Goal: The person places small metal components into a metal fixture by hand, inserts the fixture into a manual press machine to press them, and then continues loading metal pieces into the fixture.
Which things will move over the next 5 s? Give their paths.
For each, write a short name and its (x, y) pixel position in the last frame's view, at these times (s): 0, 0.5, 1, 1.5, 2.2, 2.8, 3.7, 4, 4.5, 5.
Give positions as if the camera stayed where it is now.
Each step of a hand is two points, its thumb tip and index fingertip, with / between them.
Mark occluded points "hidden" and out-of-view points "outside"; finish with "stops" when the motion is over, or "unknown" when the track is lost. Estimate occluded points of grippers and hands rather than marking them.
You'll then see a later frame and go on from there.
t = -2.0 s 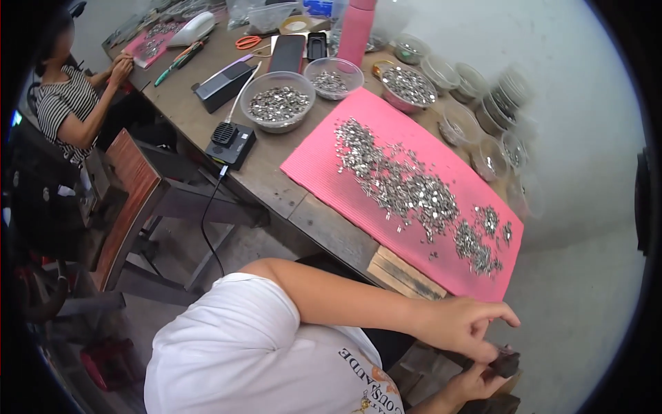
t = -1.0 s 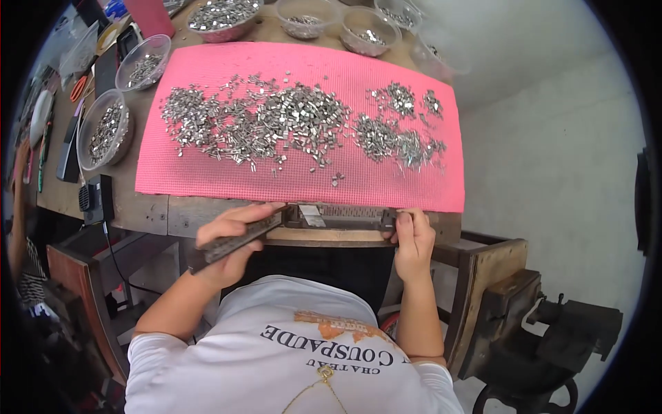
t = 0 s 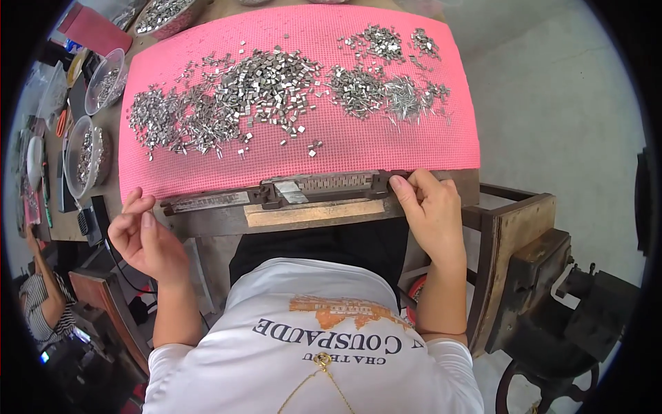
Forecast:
hinged dark metal fixture: (308, 190) (326, 185) stops
silver linked watch band strip: (336, 182) (337, 180) (338, 181) (365, 138) outside stops
left hand: (150, 214)/(132, 209) (301, 197)/(322, 160) (288, 190)/(317, 160) (288, 186)/(288, 158) (291, 198)/(296, 174) (299, 63)/(298, 53) (320, 49)/(313, 47) (320, 50)/(312, 46) (322, 150)/(324, 142) (336, 195)/(343, 184)
right hand: (391, 180)/(409, 198) (365, 199)/(366, 176) (358, 188)/(358, 175) (390, 141)/(390, 129) (444, 10)/(439, 12) (429, 75)/(428, 72) (423, 74)/(428, 75) (428, 72)/(432, 70) (384, 184)/(386, 179) (368, 199)/(369, 184)

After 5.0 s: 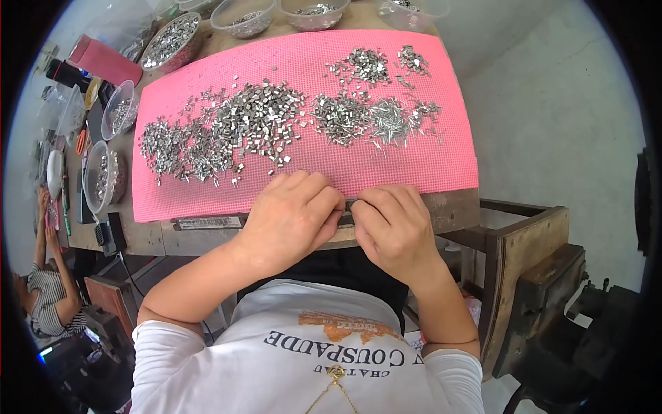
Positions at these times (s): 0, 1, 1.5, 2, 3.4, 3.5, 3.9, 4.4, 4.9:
left hand: (328, 218)/(333, 207) (324, 78)/(313, 74) (313, 87)/(306, 80) (318, 83)/(308, 81) (321, 217)/(324, 210) (322, 216)/(325, 209) (331, 220)/(338, 206) (277, 209)/(268, 197) (202, 166)/(211, 144)
right hand: (359, 221)/(359, 207) (360, 73)/(362, 70) (327, 67)/(329, 65) (339, 61)/(343, 58) (354, 214)/(353, 205) (353, 214)/(354, 205) (363, 209)/(363, 203) (382, 201)/(378, 194) (267, 209)/(248, 204)

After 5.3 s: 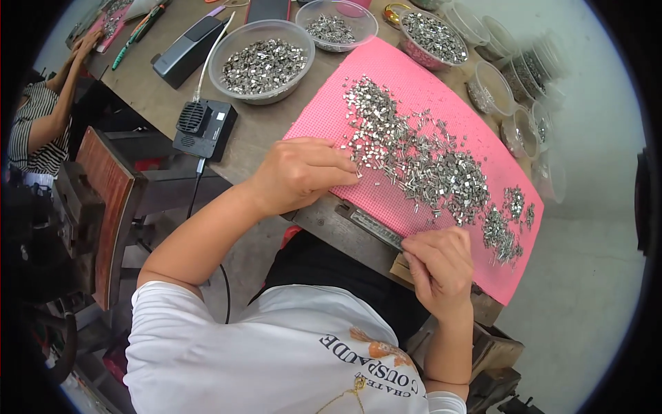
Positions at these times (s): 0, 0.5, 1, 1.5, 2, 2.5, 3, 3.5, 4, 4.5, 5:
left hand: (332, 180)/(353, 177) (328, 159)/(337, 149) (341, 125)/(343, 115) (341, 117)/(336, 113) (323, 121)/(318, 117) (307, 136)/(306, 128) (309, 138)/(303, 132) (309, 139)/(304, 136) (312, 144)/(311, 141) stops
right hand: (407, 254)/(408, 245) (397, 251)/(399, 242) (412, 256)/(416, 251) (419, 259)/(423, 253) (419, 260)/(423, 254) (405, 257)/(408, 249) (391, 204)/(391, 193) (396, 189)/(394, 182) (386, 174)/(388, 171) (391, 163)/(384, 155) (393, 168)/(387, 160)

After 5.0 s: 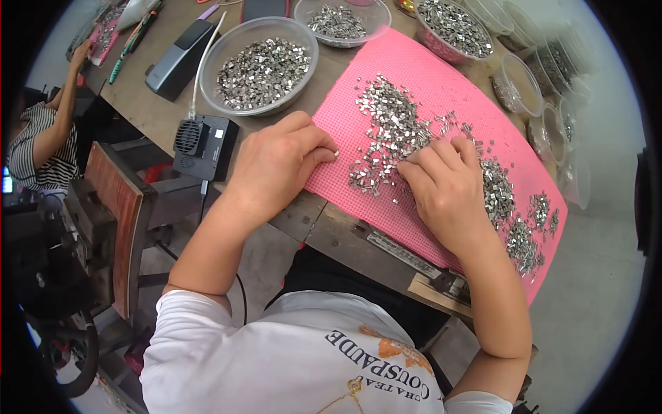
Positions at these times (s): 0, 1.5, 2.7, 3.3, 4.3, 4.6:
left hand: (325, 155)/(325, 147) (315, 157)/(319, 146) (327, 158)/(326, 152) (403, 239)/(409, 234) (430, 276)/(445, 276) (426, 276)/(445, 270)
right hand: (413, 179)/(407, 170) (412, 175)/(407, 169) (399, 174)/(402, 170) (469, 281)/(476, 280) (452, 293)/(456, 289) (455, 289)/(463, 286)

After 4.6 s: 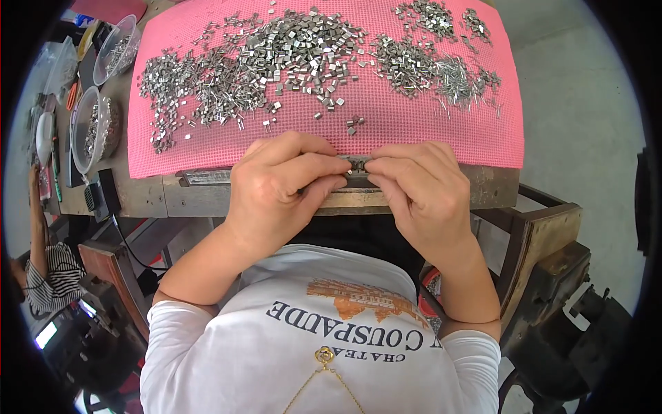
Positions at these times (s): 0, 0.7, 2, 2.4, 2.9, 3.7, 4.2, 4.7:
left hand: (329, 181)/(339, 162) (327, 183)/(342, 148) (159, 137)/(157, 117) (176, 128)/(182, 116) (175, 123)/(173, 120) (175, 139)/(171, 128) (155, 155)/(151, 151) (286, 160)/(288, 150)
right hand: (377, 178)/(377, 169) (354, 181)/(353, 170) (345, 248)/(331, 239) (329, 234)/(311, 221) (264, 164)/(253, 153) (229, 99)/(223, 94) (400, 145)/(400, 139) (392, 179)/(396, 171)

